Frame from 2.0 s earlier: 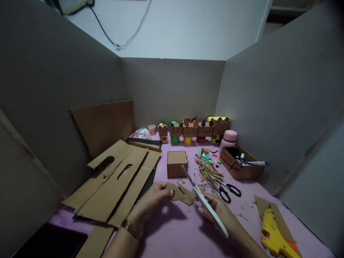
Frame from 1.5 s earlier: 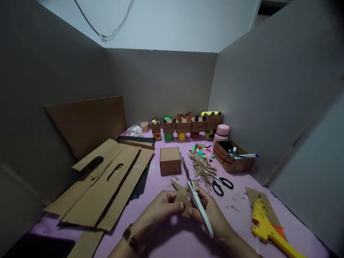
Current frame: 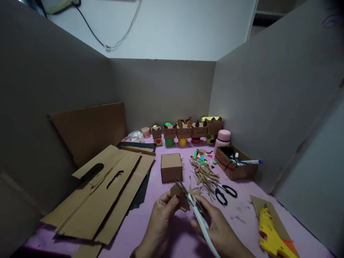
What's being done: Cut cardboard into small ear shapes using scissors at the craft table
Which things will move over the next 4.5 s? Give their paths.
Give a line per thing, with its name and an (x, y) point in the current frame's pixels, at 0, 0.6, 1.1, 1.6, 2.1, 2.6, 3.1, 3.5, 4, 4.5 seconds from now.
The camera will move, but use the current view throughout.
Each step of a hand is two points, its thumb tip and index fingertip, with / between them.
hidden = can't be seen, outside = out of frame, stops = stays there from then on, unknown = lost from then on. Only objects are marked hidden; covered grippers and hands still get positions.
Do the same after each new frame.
white-handled scissors: (193, 204) (193, 205) (193, 205) (193, 204) (194, 205) (194, 205) (199, 207) (200, 208) (201, 196) (194, 204)
cardboard ear shape: (179, 196) (177, 196) (177, 195) (177, 196) (178, 198) (179, 201) (181, 203) (180, 204) (183, 204) (178, 198)
cardboard ear shape: (179, 196) (177, 196) (177, 195) (177, 196) (178, 198) (179, 201) (181, 203) (180, 204) (183, 204) (178, 198)
left hand: (181, 195)/(182, 191) (180, 194)/(181, 190) (180, 195)/(181, 190) (179, 195)/(181, 193) (179, 196)/(181, 196) (181, 200)/(183, 206) (182, 205)/(184, 210) (183, 205)/(185, 210) (185, 203)/(187, 205) (177, 195)/(179, 191)
right hand: (191, 226)/(187, 201) (192, 226)/(187, 200) (195, 228)/(188, 210) (192, 226)/(186, 209) (195, 227)/(187, 201) (195, 228)/(186, 201) (203, 231)/(197, 219) (206, 230)/(199, 222) (196, 213)/(191, 193) (197, 222)/(190, 195)

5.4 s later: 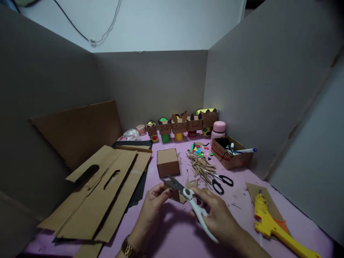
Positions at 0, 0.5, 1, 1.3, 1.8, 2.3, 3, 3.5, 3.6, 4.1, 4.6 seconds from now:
white-handled scissors: (191, 198) (191, 197) (191, 198) (191, 199) (191, 199) (192, 198) (193, 195) (196, 191) (196, 191) (188, 208) (187, 212)
cardboard ear shape: (174, 193) (174, 194) (174, 194) (174, 195) (174, 195) (175, 193) (174, 191) (187, 200) (187, 201) (168, 202) (168, 205)
cardboard ear shape: (174, 193) (174, 194) (174, 194) (174, 195) (174, 195) (175, 193) (174, 191) (187, 200) (187, 201) (168, 202) (168, 205)
left hand: (174, 190)/(176, 187) (173, 191)/(176, 188) (174, 190)/(177, 189) (174, 191)/(177, 190) (174, 192)/(176, 190) (176, 192)/(177, 190) (175, 190)/(177, 187) (188, 200)/(190, 197) (188, 199)/(189, 197) (168, 201)/(169, 204) (167, 203)/(168, 206)
right hand: (193, 213)/(186, 190) (194, 213)/(187, 189) (193, 215)/(186, 191) (193, 216)/(185, 193) (194, 216)/(185, 194) (195, 212)/(188, 192) (190, 212)/(185, 189) (189, 208)/(188, 185) (189, 210)/(187, 186) (191, 224)/(183, 199) (191, 233)/(180, 208)

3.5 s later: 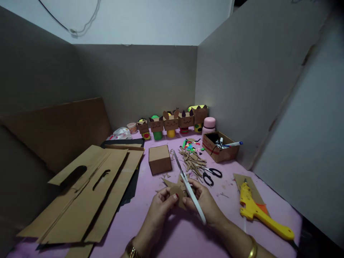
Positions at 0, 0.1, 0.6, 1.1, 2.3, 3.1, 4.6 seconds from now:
white-handled scissors: (187, 185) (186, 185) (179, 202) (178, 206) (180, 199) (183, 192) (187, 182)
cardboard ear shape: (178, 194) (178, 196) (160, 198) (159, 201) (157, 197) (171, 202) (182, 215)
cardboard ear shape: (178, 194) (178, 196) (160, 199) (160, 202) (158, 198) (171, 203) (182, 216)
left hand: (179, 194)/(181, 192) (179, 193)/(180, 192) (160, 197)/(161, 200) (159, 199)/(159, 201) (155, 193)/(156, 196) (169, 200)/(169, 203) (178, 206)/(190, 214)
right hand: (181, 202)/(179, 180) (180, 203)/(178, 181) (182, 217)/(175, 194) (182, 225)/(172, 203) (182, 217)/(175, 192) (174, 210)/(176, 189) (183, 203)/(180, 184)

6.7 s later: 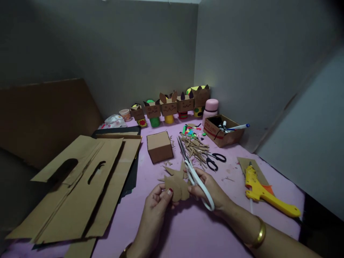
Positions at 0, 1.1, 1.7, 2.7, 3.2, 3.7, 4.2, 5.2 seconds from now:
white-handled scissors: (191, 171) (186, 181) (189, 176) (187, 173) stops
cardboard ear shape: (173, 188) (173, 196) (142, 163) (149, 142) (151, 142) (150, 142) (149, 141) (153, 154)
cardboard ear shape: (183, 190) (179, 198) (176, 209) stops
left hand: (174, 188)/(176, 188) (177, 194)/(178, 193) (147, 164)/(145, 159) (148, 146)/(148, 138) (149, 147)/(149, 138) (148, 146)/(149, 138) (147, 146)/(148, 138) (153, 156)/(153, 150)
right hand: (186, 191)/(184, 173) (178, 205)/(177, 182) (181, 186)/(181, 170) (180, 185)/(181, 173) (180, 186)/(180, 173) (178, 188)/(178, 172) (181, 183)/(179, 170) (185, 184)/(178, 179)

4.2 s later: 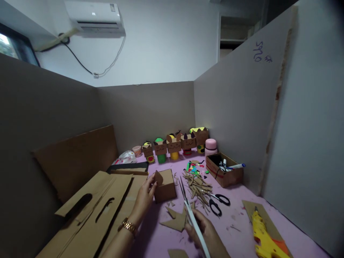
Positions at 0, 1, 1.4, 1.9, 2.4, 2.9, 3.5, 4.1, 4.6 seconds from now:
white-handled scissors: (190, 211) (189, 213) (188, 214) (183, 226) (185, 237) stops
cardboard ear shape: (158, 178) (160, 191) (160, 222) (158, 226) (159, 229) (161, 230) (161, 230) (160, 230) (155, 225)
left hand: (156, 182)/(157, 175) (160, 194)/(161, 187) (164, 223)/(162, 222) (161, 229)/(158, 229) (164, 228)/(161, 228) (166, 231)/(163, 231) (167, 231)/(165, 226) (166, 229)/(163, 231) (162, 226)/(161, 224)
right hand: (184, 225)/(184, 212) (187, 226)/(182, 221) (187, 232)/(182, 221) (179, 246)/(177, 219) outside/(180, 229) outside/(180, 231) outside/(180, 232) outside/(179, 242) outside/(178, 234)

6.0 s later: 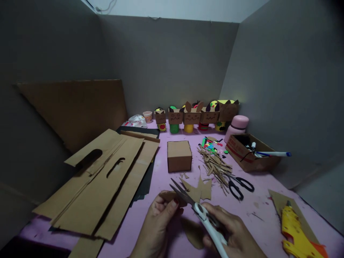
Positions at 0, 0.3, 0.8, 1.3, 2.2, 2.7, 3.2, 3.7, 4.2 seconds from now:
cardboard ear shape: (172, 198) (172, 198) (172, 200) (173, 199) (175, 202) (178, 204) (179, 207) (180, 210) (183, 212)
left hand: (180, 199)/(178, 197) (180, 200)/(177, 199) (182, 201)/(182, 205) (182, 201)/(181, 203) (185, 203)/(184, 208) (187, 208)/(187, 209) (188, 208)/(189, 213) (187, 206)/(191, 216) (188, 208)/(191, 222)
right hand: (206, 242)/(194, 213) (206, 240)/(196, 211) (208, 242)/(196, 219) (206, 240)/(195, 211) (208, 239)/(196, 212) (211, 242)/(196, 211) (211, 240)/(198, 217) (211, 243)/(197, 216) (214, 241)/(197, 216)

